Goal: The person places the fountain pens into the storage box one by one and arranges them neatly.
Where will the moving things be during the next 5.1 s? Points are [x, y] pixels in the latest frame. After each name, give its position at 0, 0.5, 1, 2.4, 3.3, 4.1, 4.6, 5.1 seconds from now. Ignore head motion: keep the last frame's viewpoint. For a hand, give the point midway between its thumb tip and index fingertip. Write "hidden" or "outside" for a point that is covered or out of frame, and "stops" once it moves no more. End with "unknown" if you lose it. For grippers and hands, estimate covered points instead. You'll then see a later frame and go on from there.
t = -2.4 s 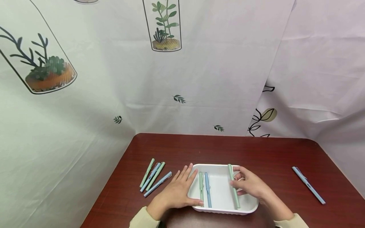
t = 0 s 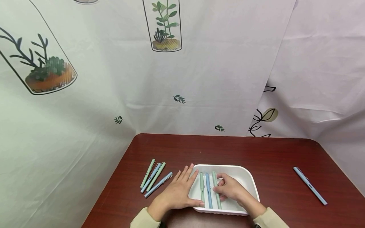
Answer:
right hand: [213, 187] [212, 188] [212, 188] [233, 179] [262, 175] [280, 174] [289, 173] [295, 174]

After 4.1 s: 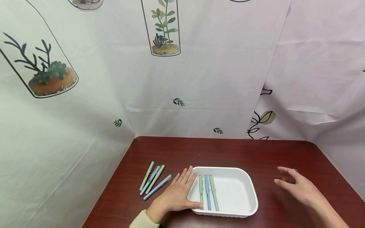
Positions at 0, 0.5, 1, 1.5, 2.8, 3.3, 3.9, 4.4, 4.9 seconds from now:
blue fountain pen: [309, 187] [309, 187] [309, 187] [309, 187] hidden hidden [294, 182] [279, 180] [264, 178]
right hand: [277, 175] [286, 174] [293, 175] [299, 177] unknown

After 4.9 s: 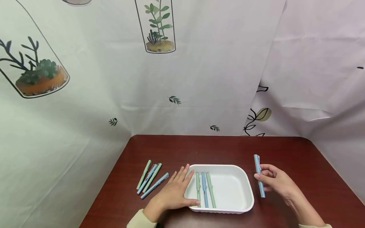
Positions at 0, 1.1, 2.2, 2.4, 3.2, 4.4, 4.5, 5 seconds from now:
blue fountain pen: [259, 176] [241, 181] [225, 185] [224, 186] [219, 189] [214, 191] stops
right hand: [256, 174] [237, 180] [221, 183] [219, 185] [215, 191] [211, 193] [211, 193] [214, 192]

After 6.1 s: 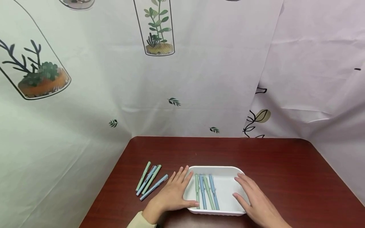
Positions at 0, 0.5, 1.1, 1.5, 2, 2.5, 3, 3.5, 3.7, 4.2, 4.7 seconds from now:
blue fountain pen: [154, 187] [154, 187] [154, 187] [154, 187] [154, 187] [155, 188] [157, 188] [161, 192] [165, 189] [172, 184] [183, 184]
right hand: [233, 189] [237, 193] stops

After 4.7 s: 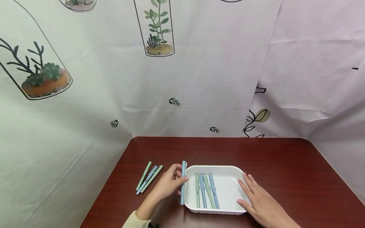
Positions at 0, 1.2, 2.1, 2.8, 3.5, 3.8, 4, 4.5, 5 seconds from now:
blue fountain pen: [183, 183] [210, 185] [224, 188] [230, 189] [231, 190] stops
left hand: [184, 174] [210, 177] [224, 181] [230, 184] [231, 188] [232, 188] [232, 188] [231, 188] [225, 178]

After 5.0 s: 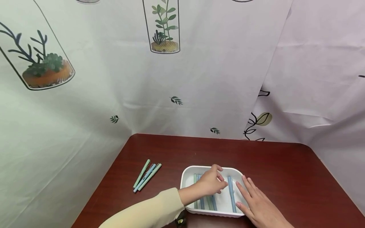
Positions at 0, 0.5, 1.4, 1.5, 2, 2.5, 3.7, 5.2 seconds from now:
left hand: [225, 180] [206, 172] [175, 171] [172, 171] [161, 171] [153, 173] [151, 174] [155, 170]

